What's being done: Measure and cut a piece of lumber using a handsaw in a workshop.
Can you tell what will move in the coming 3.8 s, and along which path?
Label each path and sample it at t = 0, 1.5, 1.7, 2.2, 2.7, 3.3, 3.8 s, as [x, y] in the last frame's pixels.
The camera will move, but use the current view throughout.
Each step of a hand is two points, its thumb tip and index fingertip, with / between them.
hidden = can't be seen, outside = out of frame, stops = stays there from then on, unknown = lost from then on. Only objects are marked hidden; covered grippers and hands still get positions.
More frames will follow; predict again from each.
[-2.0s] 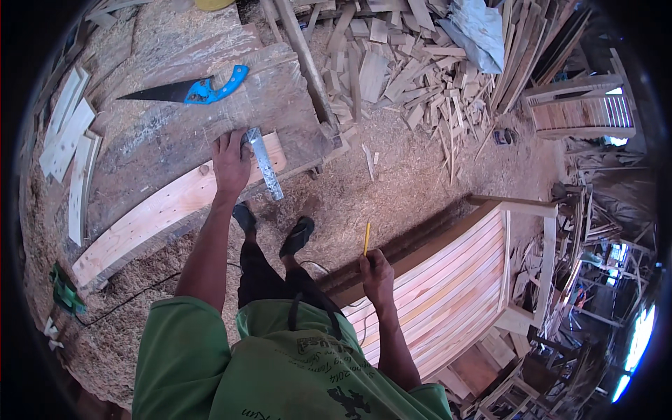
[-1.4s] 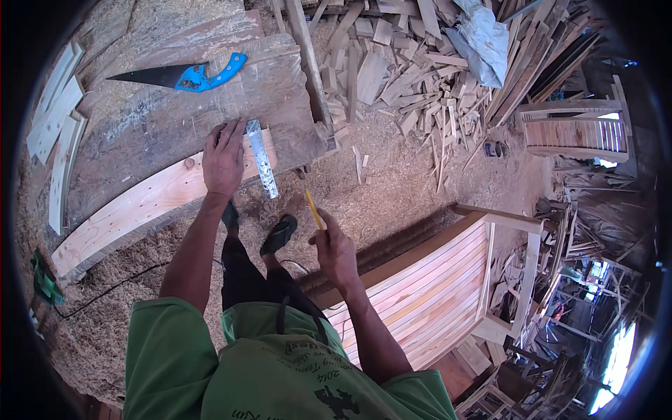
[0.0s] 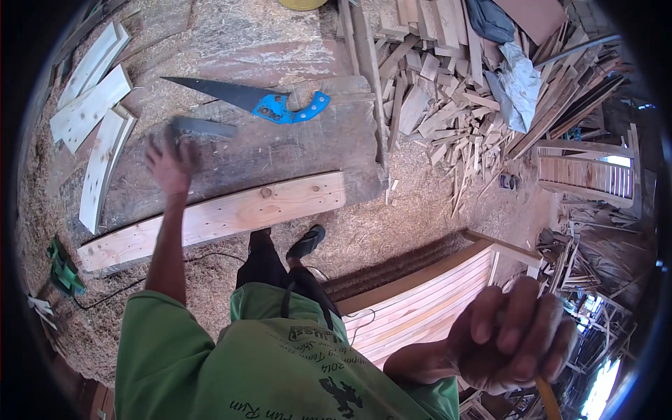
handsaw with blue handle: [255, 100] [308, 118] [405, 147] [440, 164] [413, 136] [405, 138] [402, 135]
long pinkish wooden plank: [215, 218] [248, 166] [234, 156] [251, 140] [270, 137] [271, 137] [265, 140]
metal try square: [196, 126] [161, 116] stops
left hand: [189, 143]/[170, 128] [174, 216]/[170, 169] [163, 201]/[163, 154] [182, 191]/[183, 139] [364, 101]/[347, 87] [369, 104]/[349, 96] [370, 105]/[352, 97]
right hand: [527, 388]/[544, 369] [348, 154]/[351, 142] [448, 197]/[447, 184] [450, 209]/[454, 188] [424, 169]/[424, 155] [425, 174]/[418, 162] [424, 169]/[417, 161]

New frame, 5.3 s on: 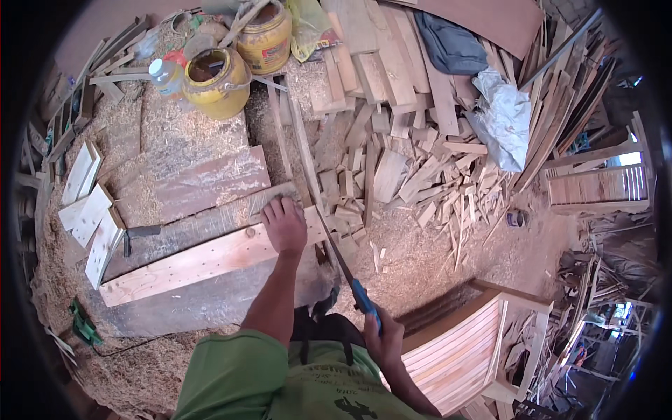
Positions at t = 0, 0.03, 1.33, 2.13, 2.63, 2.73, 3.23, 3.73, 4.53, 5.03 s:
handsaw with blue handle: [349, 276] [345, 273] [315, 199] [342, 260] [343, 264] [319, 211] [317, 208] [322, 216] [354, 289] [353, 284]
right hand: [363, 299]/[363, 291] [360, 293]/[360, 286] [327, 228]/[330, 226] [353, 287]/[355, 280] [356, 291]/[359, 283] [337, 246]/[340, 243] [333, 242]/[338, 242] [340, 249]/[342, 250] [367, 316]/[369, 307] [364, 311]/[366, 304]

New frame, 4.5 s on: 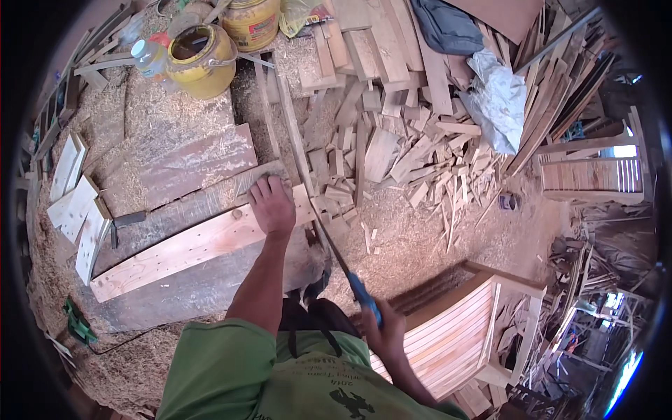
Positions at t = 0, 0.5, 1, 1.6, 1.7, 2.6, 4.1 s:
handsaw with blue handle: [345, 271] [345, 266] [341, 263] [344, 273] [324, 227] [347, 280] [347, 257]
right hand: [360, 300]/[362, 290] [356, 293]/[359, 286] [353, 289]/[356, 280] [357, 302]/[361, 292] [338, 261]/[344, 257] [359, 309]/[363, 299] [359, 292]/[363, 278]

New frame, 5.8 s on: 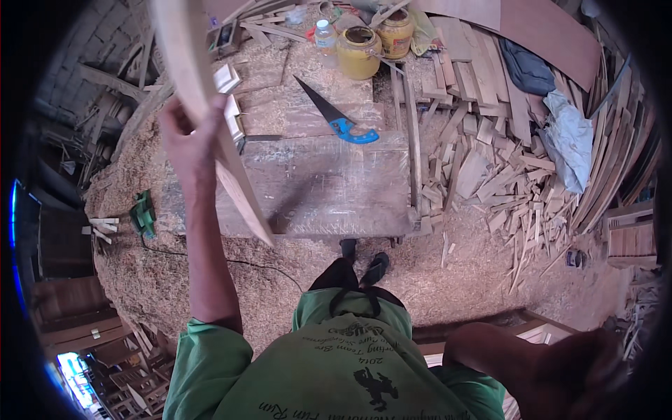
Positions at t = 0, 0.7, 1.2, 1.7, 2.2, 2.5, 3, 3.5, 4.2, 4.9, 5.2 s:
long pinkish wooden plank: [210, 121] [302, 196] stops
yellow pencil: hidden [448, 263] [322, 264] [302, 255] [305, 230] [305, 216] [282, 208] [285, 216] stops
short pale wooden board: [208, 148] [208, 148] [208, 148] [215, 145] [211, 171] [234, 200] [235, 204] [231, 203] [239, 208] stops
left hand: [222, 96]/[190, 98] [262, 185]/[276, 193] [241, 186]/[236, 193] [211, 170]/[203, 150] [205, 200]/[213, 191] [223, 230]/[217, 200] [211, 219]/[214, 213] [205, 221]/[205, 213] [215, 218]/[218, 215] [215, 216]/[217, 213] [218, 202]/[212, 214]

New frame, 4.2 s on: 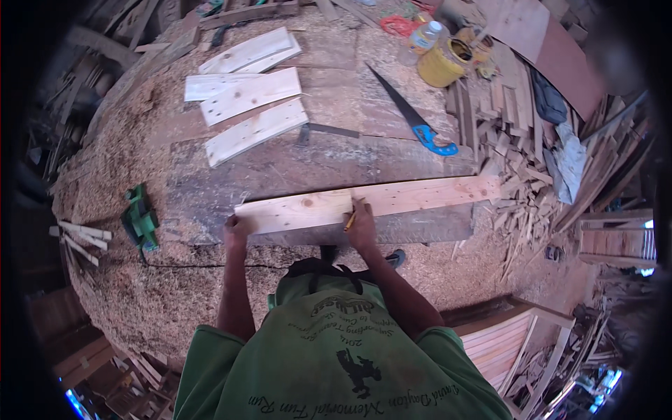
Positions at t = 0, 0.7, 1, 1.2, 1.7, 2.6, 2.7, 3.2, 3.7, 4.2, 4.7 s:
metal try square: [326, 129] [326, 129] [326, 129] [326, 129] [326, 129] [326, 129] [326, 129] [320, 132] [360, 177] [345, 203] [347, 205]
yellow pencil: [351, 219] [351, 221] [352, 220] [354, 218] [374, 233] [367, 236] [378, 218] [343, 140] [376, 210] [378, 238] [390, 243]
short pale wooden board: [294, 212] [296, 211] [299, 211] [301, 212] [302, 214] [298, 220] [301, 220] [304, 214] [242, 146] stops
left hand: [242, 220]/[244, 215] [241, 217]/[241, 212] [249, 201]/[237, 215] [253, 196]/[241, 219] [244, 200]/[233, 221] [242, 202]/[224, 215] [242, 201]/[223, 218] [294, 240]/[285, 198] [300, 176]/[291, 151] [337, 193]/[337, 179] [338, 190]/[338, 177]
right hand: [346, 216]/[353, 198] [345, 217]/[353, 198] [346, 217]/[354, 198] [346, 219]/[356, 200] [366, 220]/[370, 210] [360, 226]/[360, 221] [365, 210]/[365, 205] [338, 145]/[340, 134] [362, 209]/[373, 196] [364, 241]/[375, 222] [387, 244]/[388, 235]

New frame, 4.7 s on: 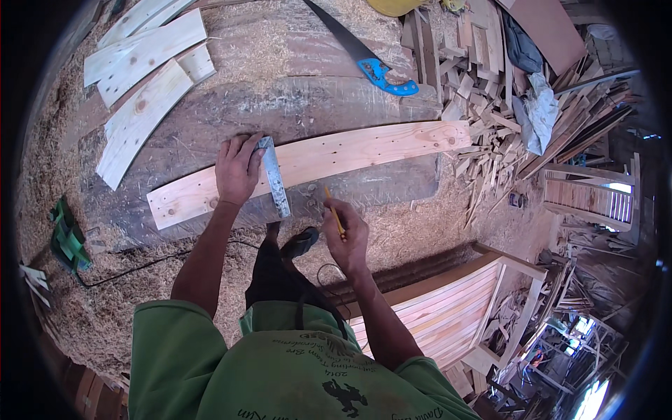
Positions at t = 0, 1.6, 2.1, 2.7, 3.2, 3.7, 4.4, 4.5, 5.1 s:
handsaw with blue handle: [362, 56] [362, 56] [362, 56] [426, 86] [503, 159] [477, 149] [457, 130] [456, 126] [447, 102]
long pinkish wooden plank: [310, 160] [310, 160] [345, 160] [429, 131] [433, 127] [437, 126] stops
metal try square: [272, 171] [243, 103] stops
left hand: [261, 151]/[259, 134] [246, 138]/[221, 119] [273, 200]/[262, 152] [419, 141]/[416, 110] [418, 143]/[423, 107] [428, 110]/[411, 94] [426, 110]/[412, 99] [427, 110]/[412, 99] [420, 106]/[406, 102]
right hand: [331, 215]/[331, 202] [572, 382]/[572, 389] [440, 81]/[436, 75] [451, 130]/[459, 122] [505, 204]/[500, 193] [481, 183]/[477, 171] [467, 161]/[458, 155] [465, 157]/[456, 153] [457, 120]/[448, 120]

